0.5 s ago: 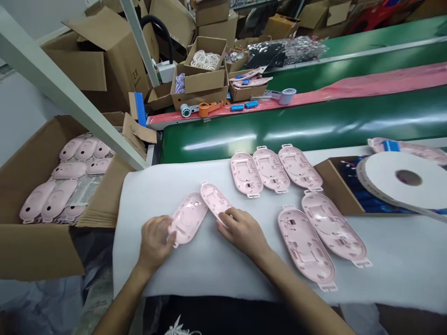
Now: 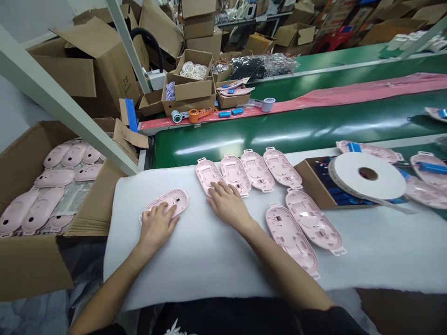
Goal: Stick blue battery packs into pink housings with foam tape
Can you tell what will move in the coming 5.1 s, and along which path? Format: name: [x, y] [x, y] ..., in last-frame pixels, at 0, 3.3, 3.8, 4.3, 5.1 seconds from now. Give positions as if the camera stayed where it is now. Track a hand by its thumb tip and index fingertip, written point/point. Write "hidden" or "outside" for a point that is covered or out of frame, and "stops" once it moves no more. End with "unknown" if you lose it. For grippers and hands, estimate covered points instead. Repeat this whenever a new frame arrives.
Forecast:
pink plastic housing: [168, 205] [189, 183] stops
pink plastic housing: hidden hidden [184, 254] [195, 232] [208, 238]
pink plastic housing: hidden hidden [192, 265] [263, 289] [259, 224]
right hand: [209, 197]/[208, 191] [228, 220]/[223, 220] [208, 269]/[209, 227] [280, 272]/[277, 275] [265, 243]/[264, 241]

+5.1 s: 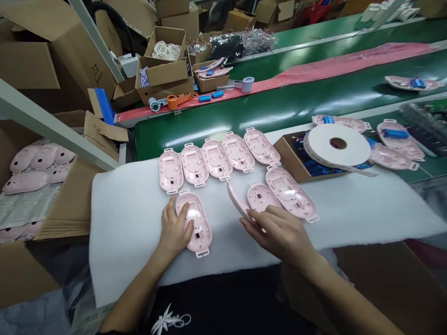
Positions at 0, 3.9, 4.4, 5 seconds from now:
pink plastic housing: [194, 223] [207, 222] stops
cardboard battery box with tape roll: [323, 155] [324, 143] [346, 132] [360, 127]
right hand: [241, 218]/[242, 217] [299, 158]/[293, 163] [321, 151]/[316, 154] [319, 196]/[279, 185]

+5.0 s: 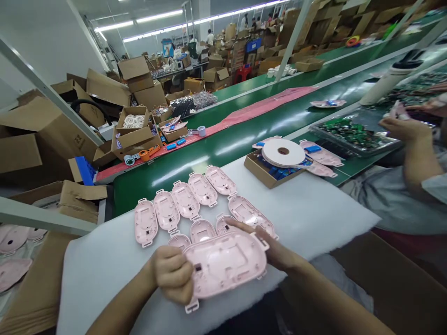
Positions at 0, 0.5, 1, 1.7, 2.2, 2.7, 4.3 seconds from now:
pink plastic housing: [223, 263] [239, 176] [264, 175] [238, 173] [239, 177] stops
pink plastic housing: hidden hidden hidden [3, 274] [3, 274] [3, 274] [82, 318]
left hand: [184, 274]/[182, 285] [153, 213]/[150, 208] [136, 227]/[133, 217] [160, 219]/[154, 207] [171, 218]/[164, 207] [173, 221]/[166, 208] [82, 271]/[91, 267]
right hand: [253, 227]/[229, 221] [257, 183]/[252, 181] [285, 161]/[275, 156] [229, 172]/[230, 167] [212, 186]/[212, 178] [190, 204]/[186, 192] [162, 258]/[158, 236]

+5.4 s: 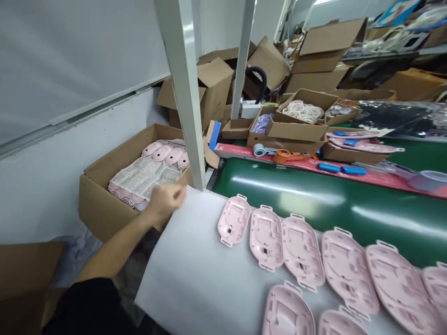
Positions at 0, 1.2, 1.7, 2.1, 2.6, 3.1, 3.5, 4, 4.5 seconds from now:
pink plastic housing: hidden hidden [138, 145] [198, 304] [197, 213] [190, 202] [201, 202] [211, 207] [211, 207]
pink plastic housing: hidden hidden [150, 130] outside outside outside outside outside [231, 277]
newspaper sheet: [145, 176] hidden [144, 169] [162, 279] outside outside outside [131, 324] [99, 318]

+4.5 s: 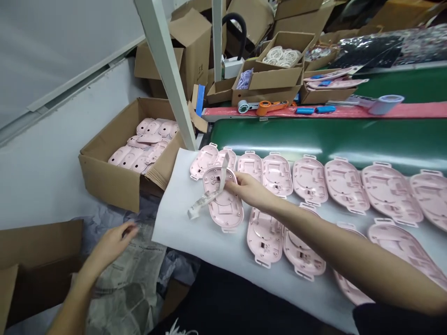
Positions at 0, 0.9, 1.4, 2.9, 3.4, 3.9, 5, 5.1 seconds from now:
pink plastic housing: [222, 197] [200, 197] [181, 167] [185, 166] stops
pink plastic housing: hidden hidden hidden [159, 153] [158, 152] [187, 204] [214, 211] [211, 208]
pink plastic housing: hidden hidden hidden [150, 133] [156, 156] [194, 208] [237, 219] [237, 216]
right hand: [221, 182]/[221, 188] [196, 185]/[189, 179] [200, 183]/[199, 177] unknown

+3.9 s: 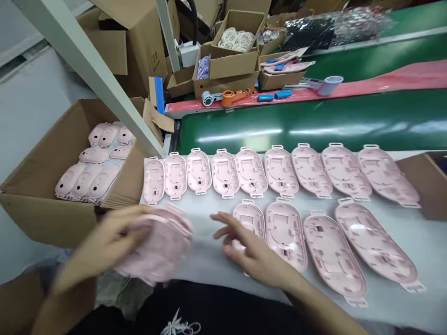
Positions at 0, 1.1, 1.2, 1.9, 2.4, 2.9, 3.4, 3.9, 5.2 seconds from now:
pink plastic housing: [155, 244] [193, 228] [190, 226] stops
pink plastic housing: [162, 249] [218, 232] stops
pink plastic housing: hidden hidden hidden [105, 182] [104, 186] [99, 173] outside [143, 242] hidden
pink plastic housing: hidden hidden hidden [116, 184] [116, 184] [116, 184] [84, 161] [177, 212] hidden
left hand: [140, 230]/[148, 225] [182, 219]/[176, 204] [170, 217]/[167, 203] [117, 155]/[115, 155] [118, 174]/[115, 171] [96, 157]/[94, 158] outside [138, 227]/[143, 213] [293, 219]/[313, 207]
right hand: [225, 243]/[217, 214] [235, 229]/[230, 217] [241, 233]/[234, 221] unknown

